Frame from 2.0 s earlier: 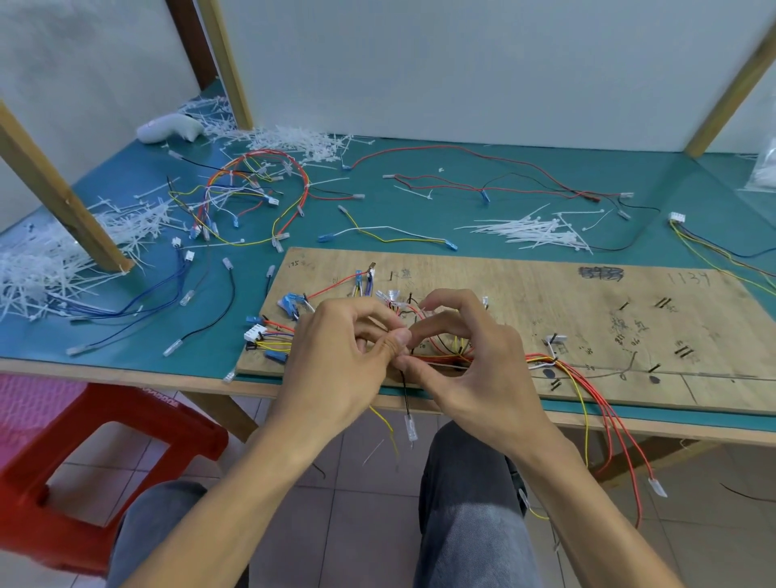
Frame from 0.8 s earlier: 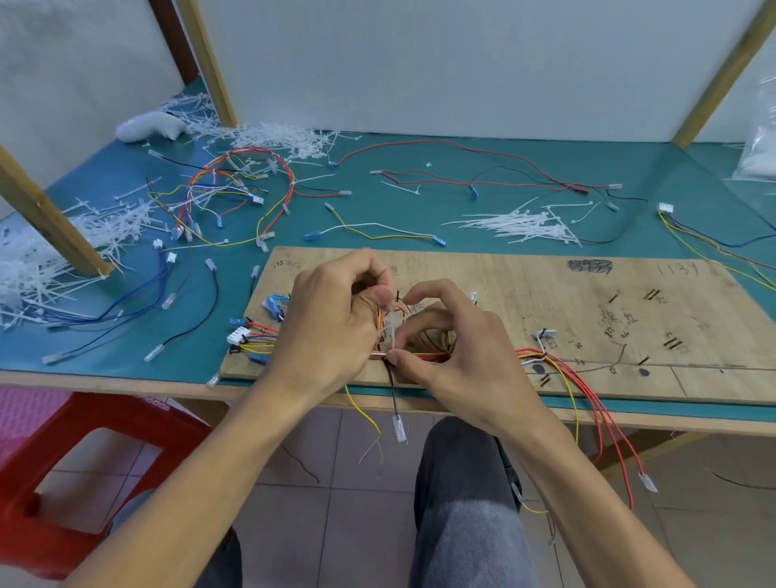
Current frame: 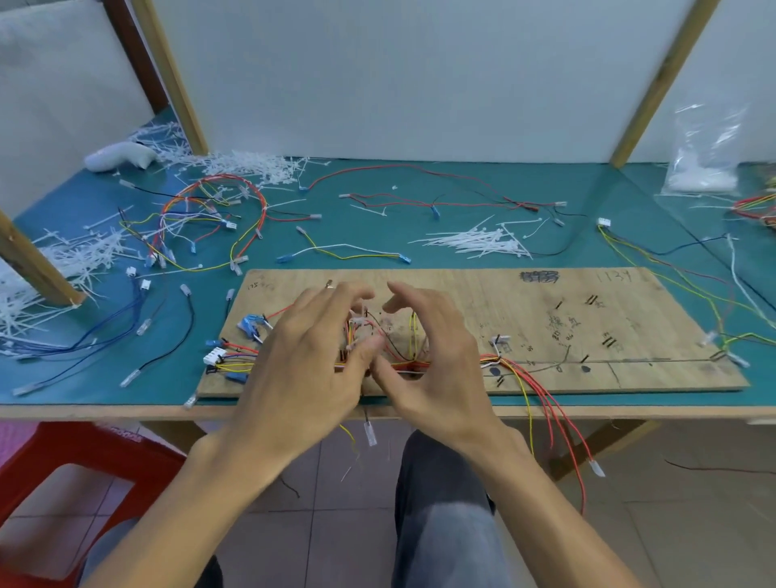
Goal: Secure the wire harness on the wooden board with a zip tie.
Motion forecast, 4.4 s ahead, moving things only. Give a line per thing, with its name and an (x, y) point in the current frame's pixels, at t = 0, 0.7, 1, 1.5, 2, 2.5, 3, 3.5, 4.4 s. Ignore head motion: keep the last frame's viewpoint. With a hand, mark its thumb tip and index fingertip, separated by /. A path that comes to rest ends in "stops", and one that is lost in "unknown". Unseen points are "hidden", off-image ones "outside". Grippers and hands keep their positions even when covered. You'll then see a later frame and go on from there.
white zip tie: hidden hidden (520, 221) (406, 291) (435, 420) (476, 325) (437, 313) (419, 319) (409, 335)
left hand: (379, 334)/(374, 304) (385, 403)/(376, 367) (384, 404)/(386, 363) (432, 303)/(433, 320) (440, 428)/(442, 454) (411, 399)/(407, 341) (401, 399)/(416, 356) (399, 411)/(400, 377) (390, 390)/(403, 371)
right hand: (379, 348)/(394, 287) (528, 247)/(532, 250) (540, 238)/(540, 243) (420, 341)/(415, 355) (452, 402)/(441, 416) (470, 320)/(465, 332) (445, 292)/(443, 301) (422, 308)/(422, 313) (408, 337)/(411, 336)

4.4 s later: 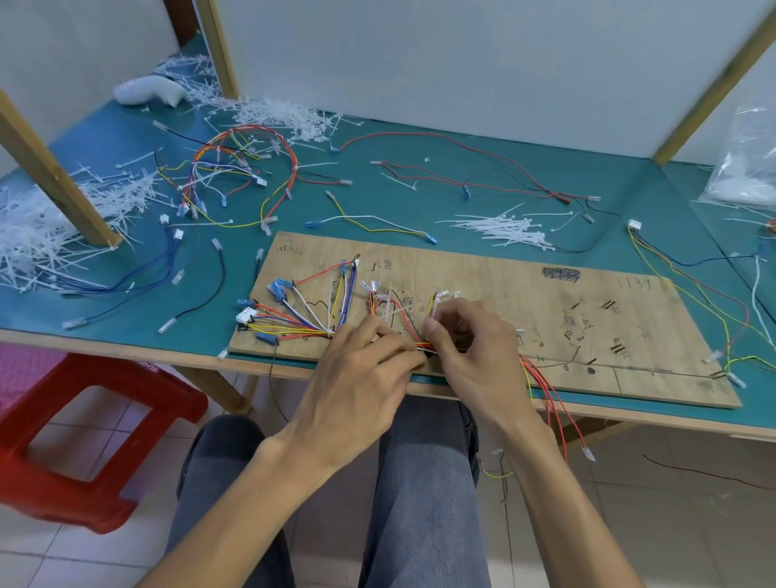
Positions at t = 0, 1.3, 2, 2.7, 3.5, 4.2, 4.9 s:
left hand: (407, 368)/(420, 353) (429, 334)/(393, 331) (428, 331)/(393, 330) (420, 327)/(399, 323) (429, 322)/(429, 306) (430, 313)/(432, 316) (441, 315)/(438, 308)
right hand: (428, 321)/(432, 321) (435, 335)/(431, 328) (433, 334)/(431, 328) (434, 340)/(428, 333) (424, 340)/(424, 330) (424, 326)/(428, 329) (428, 340)/(431, 342)

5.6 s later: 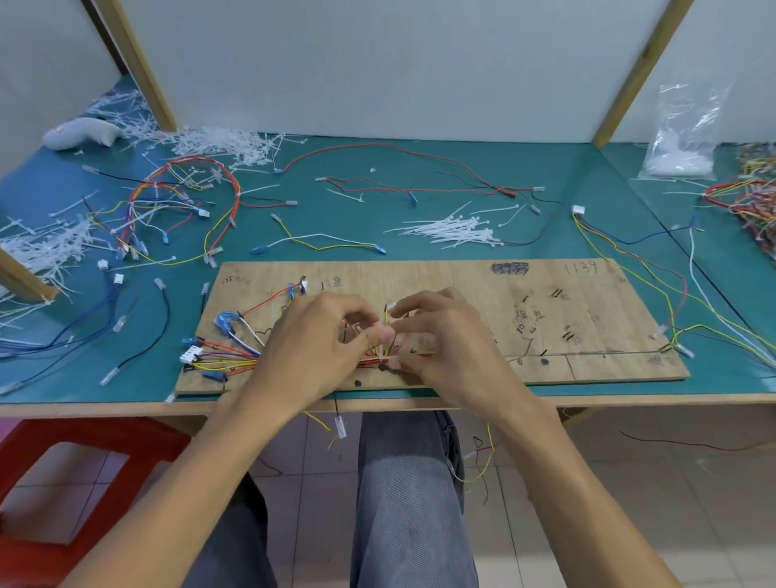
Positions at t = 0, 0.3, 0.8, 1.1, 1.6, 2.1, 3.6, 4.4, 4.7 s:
white zip tie: hidden hidden hidden hidden (462, 219) (466, 227) (468, 335) (477, 288) (458, 314)
left hand: (393, 330)/(379, 326) (386, 355)/(376, 338) (385, 353)/(370, 333) (385, 355)/(370, 334) (383, 357)/(368, 336) (394, 360)/(377, 333) (434, 361)/(428, 378) (433, 367)/(422, 355) (413, 362)/(423, 352)
right hand: (391, 357)/(385, 336) (447, 354)/(450, 350) (453, 357)/(451, 348) (462, 246)/(465, 253) (466, 230)/(462, 233) (449, 227)/(448, 230) (485, 319)/(473, 303) (476, 287)/(474, 285) (460, 309)/(460, 304)

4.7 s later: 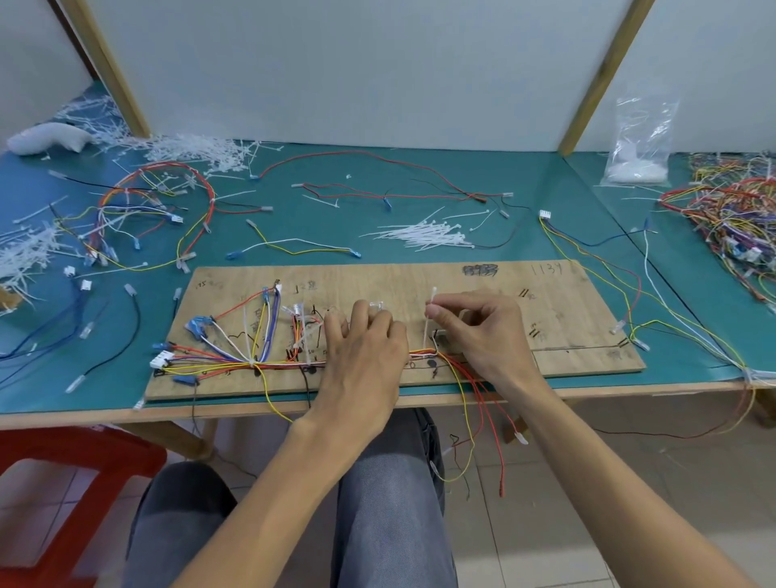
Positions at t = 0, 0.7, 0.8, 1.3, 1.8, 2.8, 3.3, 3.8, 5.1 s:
white zip tie: (429, 314) (428, 335) (428, 335) (428, 333) (426, 333) (423, 334) (422, 343) (421, 339) (434, 327)
left hand: (387, 362)/(395, 351) (433, 385)/(426, 376) (434, 377)/(426, 377) (425, 339)/(419, 341) (425, 334)/(392, 336) (419, 331)/(393, 336) (421, 321)/(421, 320) (422, 321)/(422, 331) (437, 298)/(436, 305)
right hand: (430, 309)/(431, 304) (425, 336)/(427, 339) (425, 338)/(428, 342) (427, 340)/(428, 334) (425, 339)/(426, 333) (427, 339)/(424, 332) (422, 356)/(421, 340) (421, 344)/(420, 340) (428, 346)/(429, 342)

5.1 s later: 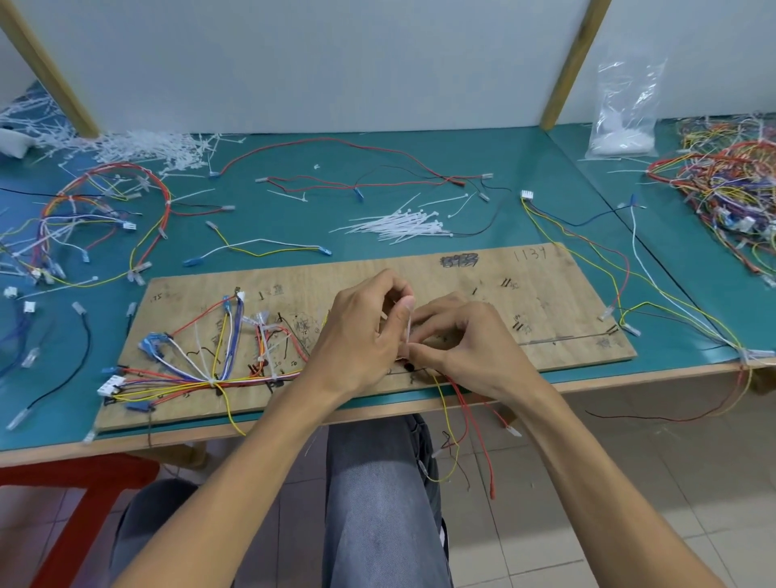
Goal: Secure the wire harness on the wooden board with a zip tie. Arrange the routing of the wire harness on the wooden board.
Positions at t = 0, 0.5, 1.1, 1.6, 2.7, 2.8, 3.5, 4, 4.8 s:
white zip tie: hidden hidden hidden (437, 219) (409, 275) (406, 280) hidden hidden (405, 394)
multicolored wire harness: (332, 371) (328, 370) (335, 369) (335, 368) (307, 382) (307, 382) (308, 373) (303, 383) (298, 383)
left hand: (408, 299)/(408, 306) (392, 290)/(396, 298) (378, 361)/(391, 358) (379, 353)/(379, 352) (142, 474)/(141, 468) (142, 465)/(122, 477) (192, 448)/(215, 471) (236, 459)/(222, 421) (189, 398)/(196, 415)
right hand: (403, 349)/(404, 345) (408, 352)/(410, 358) (437, 234)/(432, 234) (441, 226)/(442, 228) (413, 240)/(416, 247) (398, 235)/(404, 237) (232, 488)/(238, 479) (268, 478)/(294, 532) (355, 375)/(337, 394)

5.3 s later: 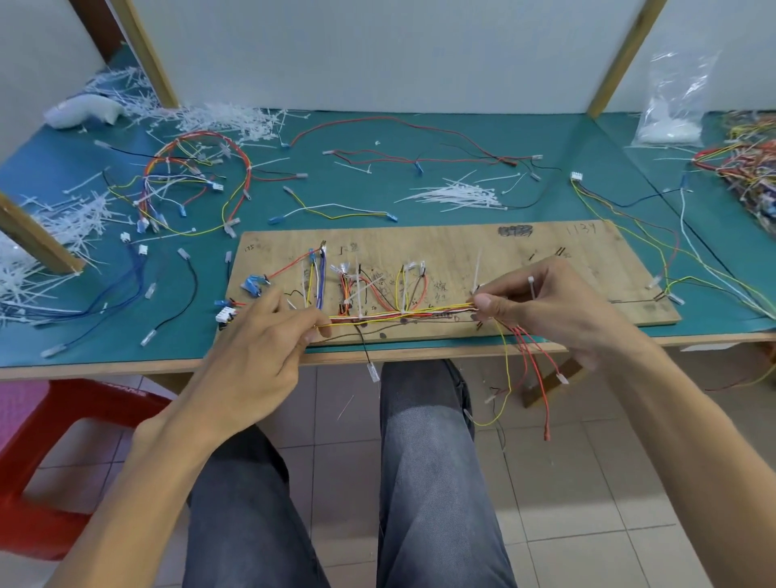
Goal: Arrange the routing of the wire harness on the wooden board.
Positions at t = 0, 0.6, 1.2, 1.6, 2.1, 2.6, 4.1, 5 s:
white zip tie: (531, 287) (545, 291) (530, 322) (524, 320) (511, 322) (511, 307) (426, 317) (385, 323)
left hand: (307, 333)/(327, 331) (421, 335)/(421, 319) (391, 334)/(390, 338) (386, 327)/(378, 336) (383, 325)/(375, 335) (379, 326)/(371, 332) stops
right hand: (473, 299)/(473, 306) (487, 299)/(482, 293) (485, 322)/(481, 315) (484, 320)/(483, 312) (476, 322)/(480, 311) (514, 284)/(509, 297) (427, 296)/(416, 284) (395, 297)/(390, 277)

